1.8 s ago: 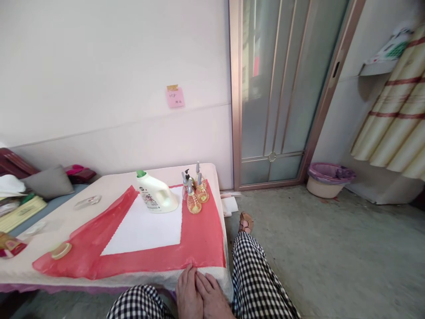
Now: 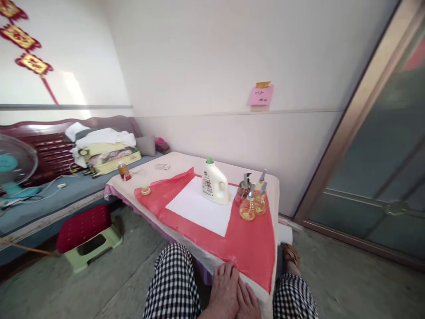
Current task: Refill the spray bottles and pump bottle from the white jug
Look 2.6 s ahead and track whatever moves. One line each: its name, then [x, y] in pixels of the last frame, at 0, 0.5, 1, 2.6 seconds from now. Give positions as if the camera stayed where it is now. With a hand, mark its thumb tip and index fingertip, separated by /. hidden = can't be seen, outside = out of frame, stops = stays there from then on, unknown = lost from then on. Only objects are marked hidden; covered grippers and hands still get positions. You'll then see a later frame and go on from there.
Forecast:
left hand: [234, 280]/[239, 272] [239, 279]/[239, 273] [234, 277]/[239, 268] [232, 233]/[238, 236]
right hand: [236, 300]/[226, 282] [237, 302]/[228, 279] [234, 299]/[227, 279] [223, 238]/[224, 234]

